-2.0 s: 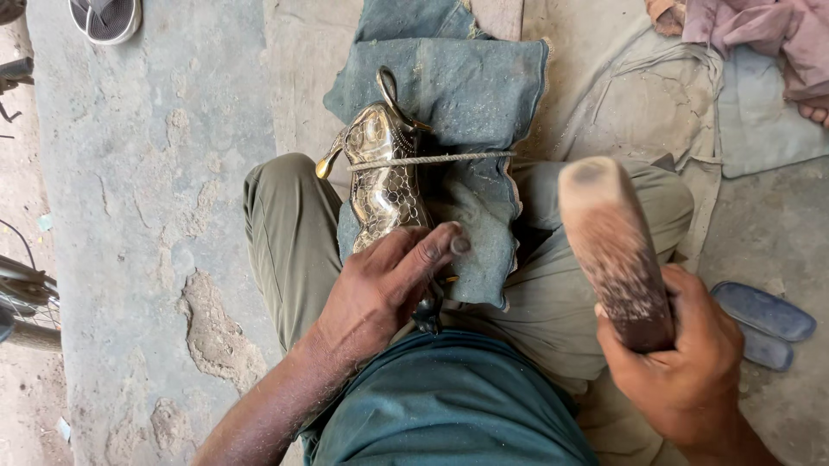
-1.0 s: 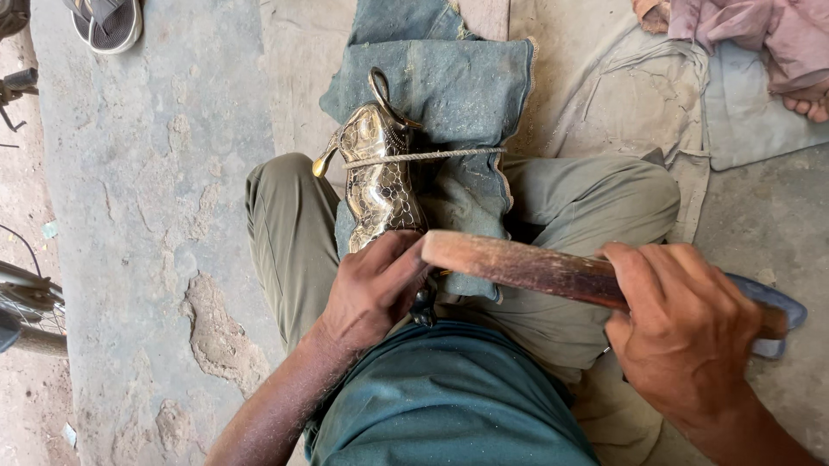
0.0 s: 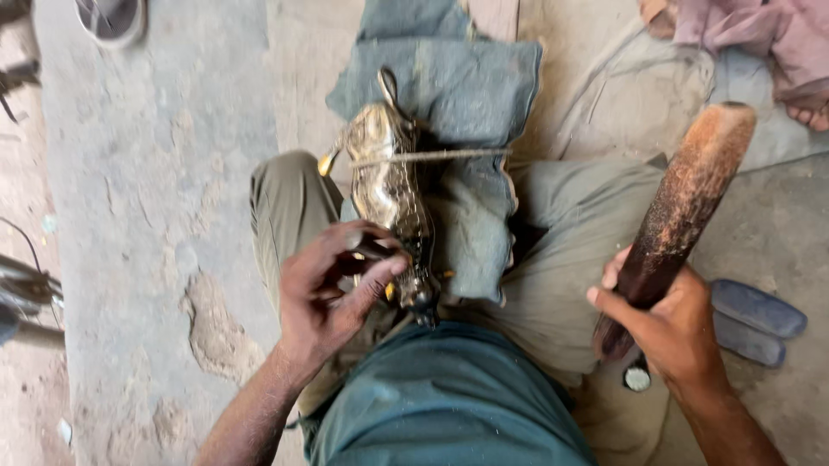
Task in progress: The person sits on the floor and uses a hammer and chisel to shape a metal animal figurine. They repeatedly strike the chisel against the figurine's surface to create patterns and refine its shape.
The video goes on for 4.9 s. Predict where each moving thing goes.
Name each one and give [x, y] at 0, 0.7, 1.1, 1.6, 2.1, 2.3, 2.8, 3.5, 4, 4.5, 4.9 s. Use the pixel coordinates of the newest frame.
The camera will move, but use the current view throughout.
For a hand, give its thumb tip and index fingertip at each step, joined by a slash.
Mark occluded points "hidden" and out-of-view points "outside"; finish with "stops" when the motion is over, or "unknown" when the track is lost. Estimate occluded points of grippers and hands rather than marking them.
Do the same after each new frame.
wooden mallet stick: [674, 227] [554, 288] [581, 291] [587, 293] [562, 292] [560, 301] [556, 301] [556, 291] [625, 241] [601, 237] [562, 252]
metal chisel: [369, 251] [424, 265] [451, 272] [442, 264] [442, 268] [442, 269] [441, 272] [439, 276] [368, 256] [411, 242] [413, 249]
left hand: [396, 268]/[384, 234] [416, 278]/[445, 237] [423, 287]/[447, 251] [423, 282]/[442, 250] [422, 287]/[443, 256] [413, 292]/[441, 258] [415, 293]/[436, 263] [414, 297]/[433, 261] [388, 278]/[374, 248] [415, 260]/[410, 224] [414, 263]/[416, 235]
right hand: [587, 289]/[609, 257] [602, 319]/[607, 280] [595, 316]/[610, 286] [595, 319]/[609, 291] [599, 317]/[609, 289] [607, 319]/[613, 290] [600, 317]/[604, 288] [602, 315]/[604, 285] [583, 294]/[600, 276] [579, 313]/[607, 282] [602, 299]/[616, 253]

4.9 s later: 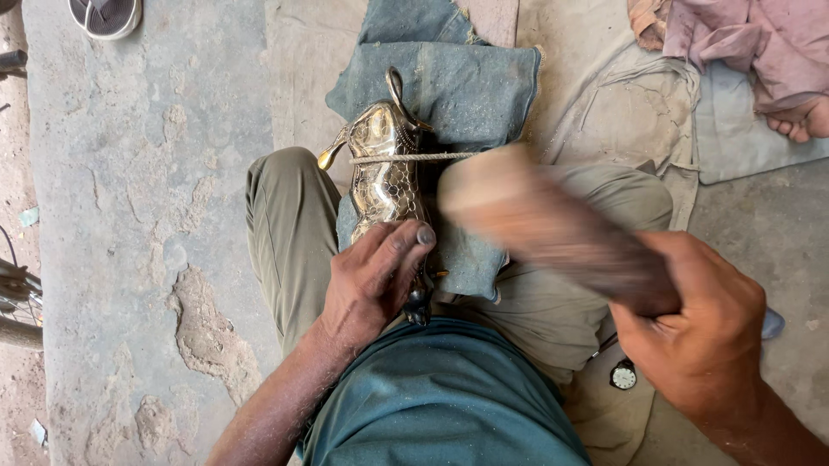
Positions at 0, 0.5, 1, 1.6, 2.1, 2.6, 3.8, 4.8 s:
wooden mallet stick: [576, 242] [525, 253] [505, 269] [487, 290] [480, 298] [470, 305] [478, 291] [590, 222]
metal chisel: [424, 238] hidden hidden hidden hidden hidden hidden [417, 269]
left hand: [423, 253]/[427, 224] [420, 260]/[417, 234] [409, 280]/[411, 253] [389, 296]/[399, 259] [397, 295]/[408, 260] [411, 307]/[421, 266] [397, 296]/[409, 273] [407, 278]/[413, 258]
right hand: [616, 290]/[633, 242] [600, 291]/[598, 239] [591, 288]/[574, 249] [571, 294]/[556, 249] [563, 304]/[553, 254] [553, 305]/[537, 259] [548, 312]/[533, 267] [563, 293]/[583, 271]

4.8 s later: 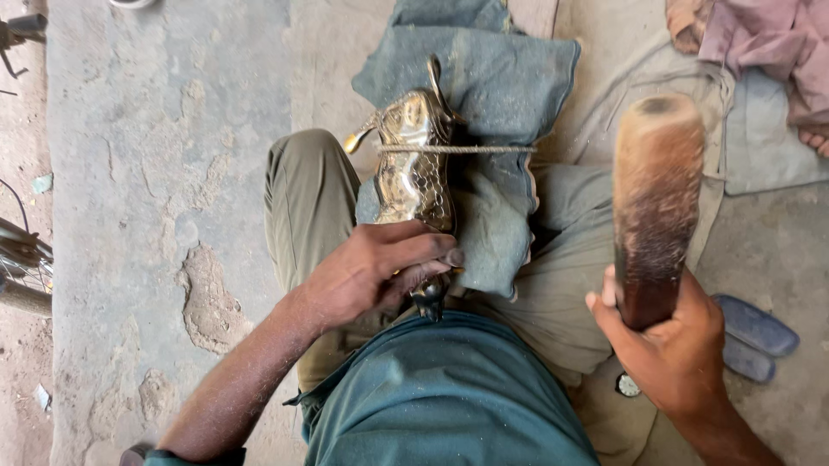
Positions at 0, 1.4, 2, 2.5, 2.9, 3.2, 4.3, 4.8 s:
wooden mallet stick: [654, 220] [476, 301] [476, 301] [476, 301] [521, 302] [563, 246] [503, 152] [417, 130]
metal chisel: [449, 259] [355, 245] [377, 197] [448, 245] [385, 159] [419, 145] hidden [410, 172]
brass bull figurine: [416, 189] [416, 189] [430, 144] [422, 160] [407, 162] stops
left hand: [439, 268]/[446, 247] [382, 253]/[366, 238] [402, 200]/[387, 189] [469, 249]/[457, 236] [404, 191]/[399, 178] [419, 185]/[419, 129] [403, 202]/[413, 158] [398, 206]/[404, 166]
right hand: [596, 294]/[620, 272] [492, 284]/[506, 234] [463, 247]/[495, 166] [513, 262]/[519, 203] [549, 307]/[567, 248] [610, 290]/[640, 222] [660, 208]/[635, 155] [593, 179]/[580, 118]

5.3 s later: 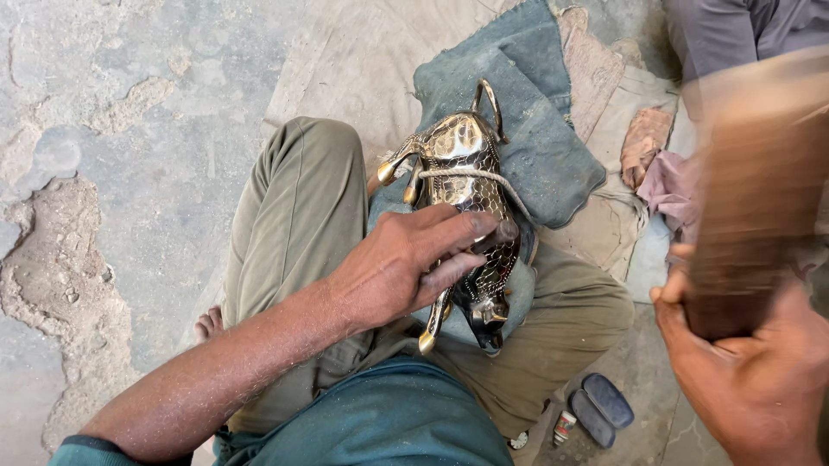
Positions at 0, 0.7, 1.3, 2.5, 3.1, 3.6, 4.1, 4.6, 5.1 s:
wooden mallet stick: [751, 214] [732, 195] [591, 254] [631, 239] [786, 287] [619, 240] [749, 280] [717, 168] [747, 141]
metal chisel: [496, 234] [488, 231] [479, 248] [470, 247] [472, 250] [436, 177] [475, 188] stops
left hand: [478, 268]/[494, 225] [471, 268]/[485, 226] [465, 278]/[473, 245] [460, 283]/[467, 247] [458, 285]/[466, 243] [439, 215]/[443, 163] [462, 221]/[481, 173] [460, 224]/[481, 171] [462, 225]/[483, 177]
right hand: [652, 282]/[677, 239] [669, 282]/[706, 247] [680, 320]/[680, 260] [678, 317]/[683, 259] [696, 304]/[724, 285] [638, 311]/[664, 266] [713, 299]/[762, 249] [765, 269]/[779, 215] [823, 188]/[800, 183]

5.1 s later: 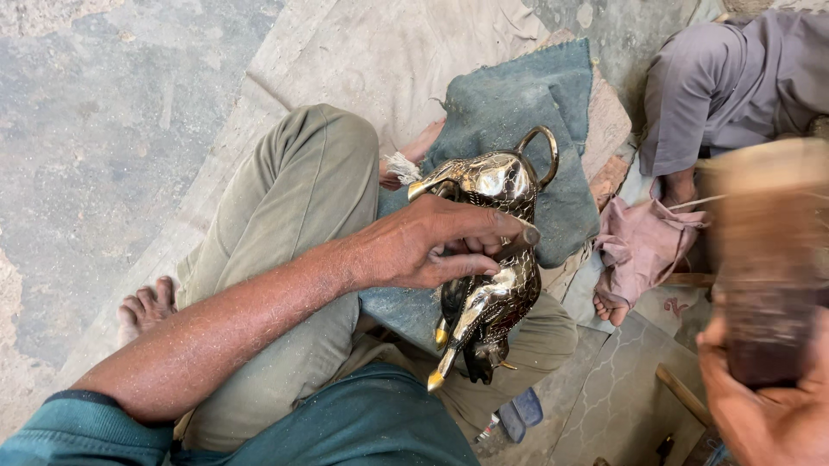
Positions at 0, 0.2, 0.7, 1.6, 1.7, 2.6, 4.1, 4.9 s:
wooden mallet stick: [771, 272] [741, 269] [706, 267] [593, 278] [561, 300] [596, 439] [515, 429] [528, 433]
metal chisel: [517, 241] [515, 250] [520, 246] [437, 200] [357, 220] [527, 364] [535, 389] [534, 382]
left hand: [493, 275]/[526, 234] [494, 277]/[525, 235] [499, 274]/[532, 232] [435, 233]/[455, 192] [376, 236]/[394, 198] [499, 352]/[546, 354] [531, 364]/[550, 383] [530, 351]/[554, 373]
right hand: [795, 311]/[774, 298] [709, 332]/[727, 312] [729, 328]/[747, 300] [632, 330]/[633, 291] [598, 341]/[602, 306] [522, 438]/[566, 417] [482, 435]/[504, 447] [486, 435]/[506, 439]

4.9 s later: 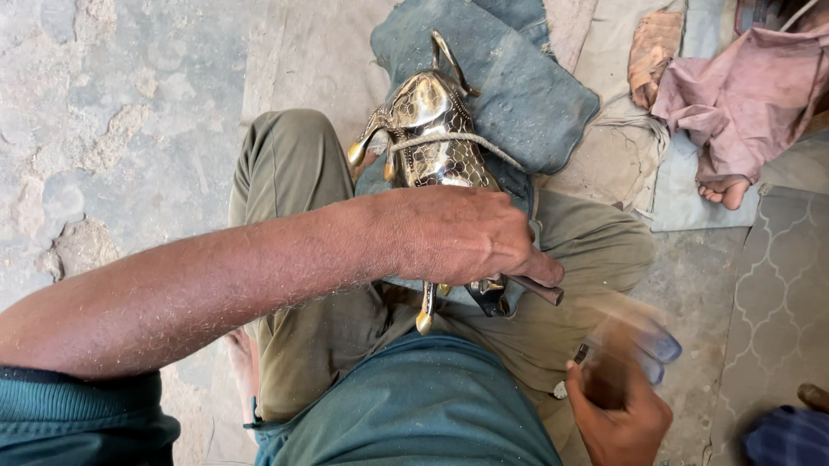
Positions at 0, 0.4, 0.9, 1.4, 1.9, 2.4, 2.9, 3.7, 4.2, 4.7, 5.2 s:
wooden mallet stick: [615, 356] [660, 371] [605, 357] [678, 392] [677, 383] [592, 338] [655, 353] [617, 331] [676, 338] [703, 355] [637, 318]
metal chisel: [538, 287] [534, 287] [531, 286] [534, 284] [532, 282] [532, 277] [535, 272] [535, 263] [535, 255] [536, 252] [531, 248]
left hand: [519, 256]/[564, 272] [519, 257]/[559, 274] [518, 262]/[551, 278] [512, 256]/[552, 274] [516, 253]/[560, 273] [518, 245]/[567, 271] [524, 242]/[563, 263] [524, 241]/[569, 257] [517, 230]/[569, 241] [509, 235]/[564, 242] [506, 236]/[564, 237]
right hand: [565, 369]/[590, 368] [566, 368]/[595, 369] [566, 368]/[591, 363] [569, 363]/[592, 366] [565, 363]/[589, 363] [567, 362]/[589, 362] [579, 349]/[597, 353] [583, 349]/[607, 351] [591, 336]/[614, 342] [587, 340]/[608, 344] [583, 336]/[611, 333]

